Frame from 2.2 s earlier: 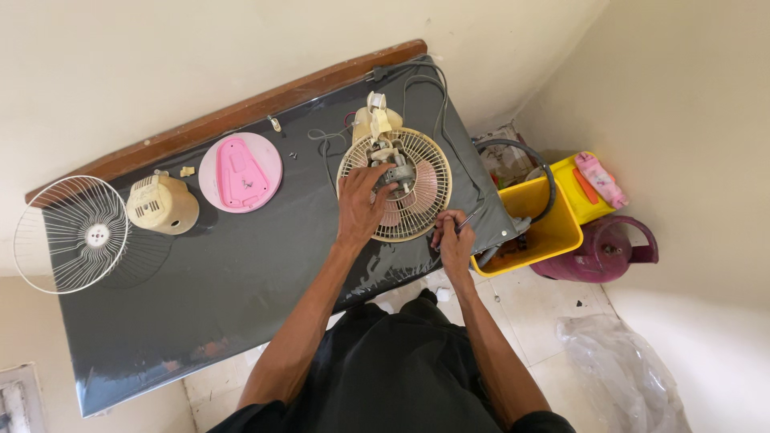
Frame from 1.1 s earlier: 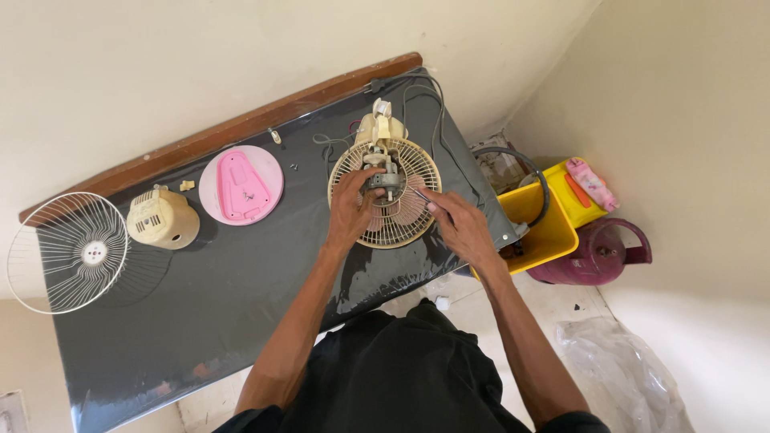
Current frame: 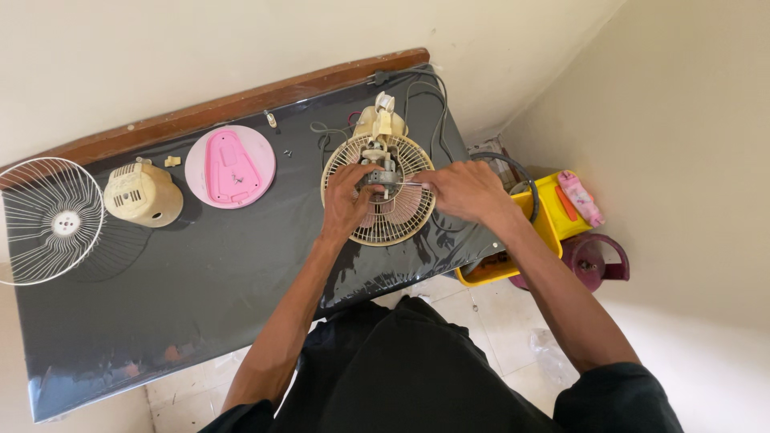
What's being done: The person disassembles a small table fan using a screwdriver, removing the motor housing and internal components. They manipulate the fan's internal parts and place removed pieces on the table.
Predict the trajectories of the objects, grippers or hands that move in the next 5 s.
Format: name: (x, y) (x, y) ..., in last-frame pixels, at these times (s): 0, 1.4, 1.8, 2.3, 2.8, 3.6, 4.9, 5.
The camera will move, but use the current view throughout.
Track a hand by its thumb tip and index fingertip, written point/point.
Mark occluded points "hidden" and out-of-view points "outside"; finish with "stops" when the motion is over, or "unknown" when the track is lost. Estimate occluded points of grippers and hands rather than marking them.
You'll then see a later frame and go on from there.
blue-handled screwdriver: (427, 185) (428, 184) (424, 183) (414, 180) (410, 180) (421, 187) (431, 190) (431, 191)
right hand: (429, 186)/(413, 180) (429, 184)/(421, 183) (428, 195)/(398, 173) (415, 187)/(387, 176) (420, 198)/(395, 175) (426, 200)/(392, 180) (442, 205)/(409, 181) (440, 207)/(409, 182)

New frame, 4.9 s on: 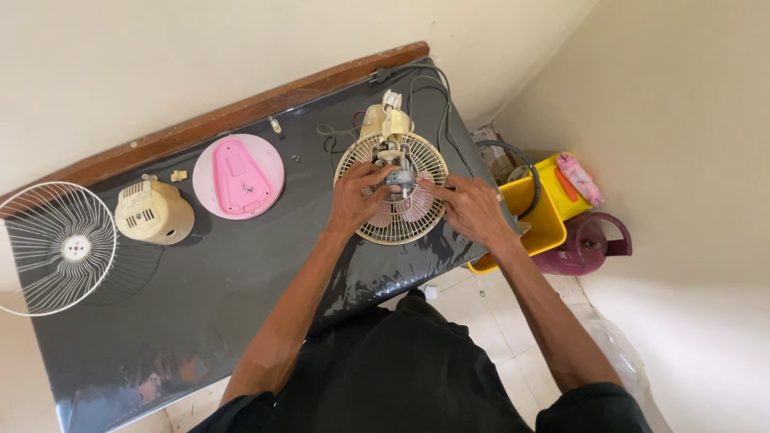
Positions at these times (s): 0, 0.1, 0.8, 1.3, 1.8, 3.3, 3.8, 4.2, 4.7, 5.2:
right hand: (453, 201)/(419, 178) (451, 203)/(418, 179) (446, 205)/(418, 181) (440, 205)/(416, 184) (439, 204)/(415, 186) (439, 194)/(414, 183) (440, 191)/(415, 184) stops

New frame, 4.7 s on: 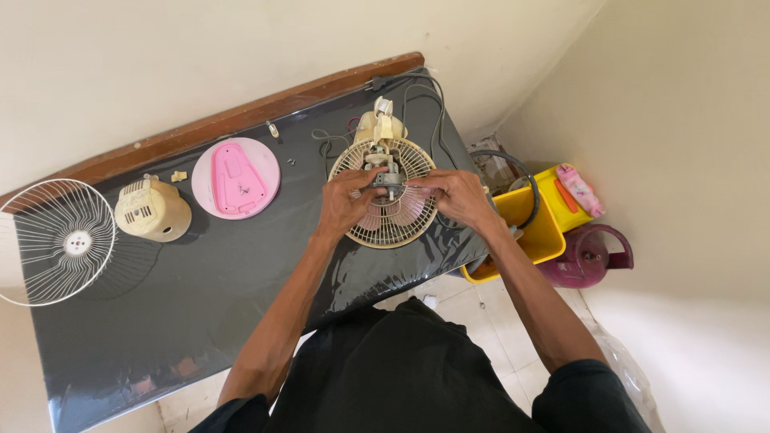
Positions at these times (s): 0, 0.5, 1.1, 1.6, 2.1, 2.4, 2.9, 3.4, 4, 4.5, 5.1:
right hand: (438, 189)/(407, 183) (440, 191)/(410, 185) (425, 189)/(405, 177) (422, 183)/(395, 179) (421, 187)/(397, 178) (420, 191)/(395, 181) (418, 190)/(396, 179) (418, 186)/(394, 180) (415, 180)/(395, 174) (416, 187)/(396, 179) (417, 193)/(402, 187)

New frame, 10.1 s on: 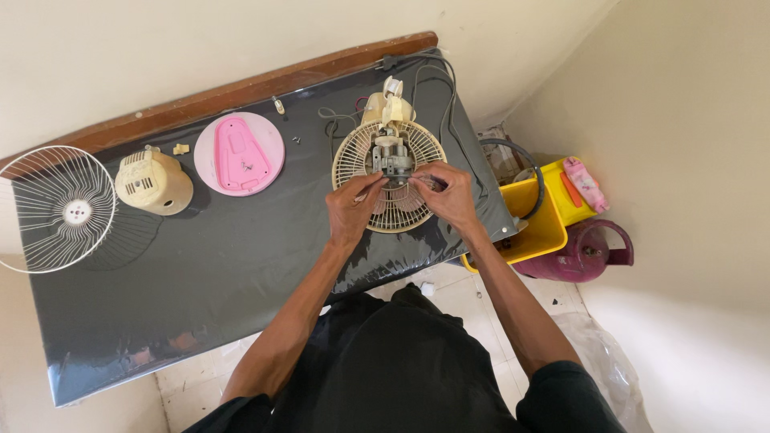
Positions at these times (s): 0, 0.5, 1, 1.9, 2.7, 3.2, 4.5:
blue-handled screwdriver: (433, 182) (429, 192) (415, 220) (370, 220) (334, 200) (330, 195) (331, 202)
gray gearbox cover: (397, 177) (399, 182) (387, 212) (345, 217) (313, 165) (314, 161) (307, 157)
left hand: (384, 184)/(381, 172) (384, 191)/(379, 178) (372, 213)/(365, 200) (325, 220)/(321, 204) (295, 174)/(288, 159) (298, 171)/(294, 161) (278, 214)/(276, 206)
right hand: (412, 181)/(411, 174) (414, 190)/(414, 183) (399, 217)/(398, 211) (360, 221)/(359, 215) (321, 201)/(329, 166) (314, 188)/(313, 159) (344, 234)/(333, 195)

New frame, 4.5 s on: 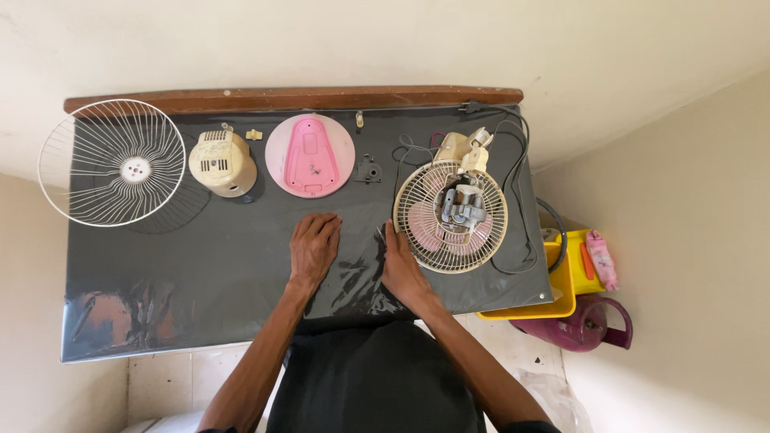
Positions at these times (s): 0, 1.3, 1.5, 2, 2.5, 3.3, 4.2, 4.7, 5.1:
blue-handled screwdriver: (392, 229) (391, 239) (391, 239) (391, 239) (391, 239) (391, 239) (391, 239) (393, 240) (400, 255)
gray gearbox cover: (369, 172) (369, 172) (369, 172) (369, 172) (369, 174) (366, 143) stops
left hand: (337, 227)/(338, 219) (333, 233)/(333, 223) (333, 234)/(334, 223) (341, 227)/(343, 213) (367, 205)/(366, 182) (367, 182)/(365, 155) (346, 225)/(348, 205) (350, 224)/(353, 207) (351, 223)/(355, 207)
right hand: (389, 260)/(391, 220) (382, 171)/(370, 151) (376, 152)/(370, 146) (373, 155)/(371, 149) (383, 162)/(378, 156) (393, 169)/(386, 162) (384, 183)/(378, 176) (400, 262)/(395, 243) (403, 281)/(399, 262)

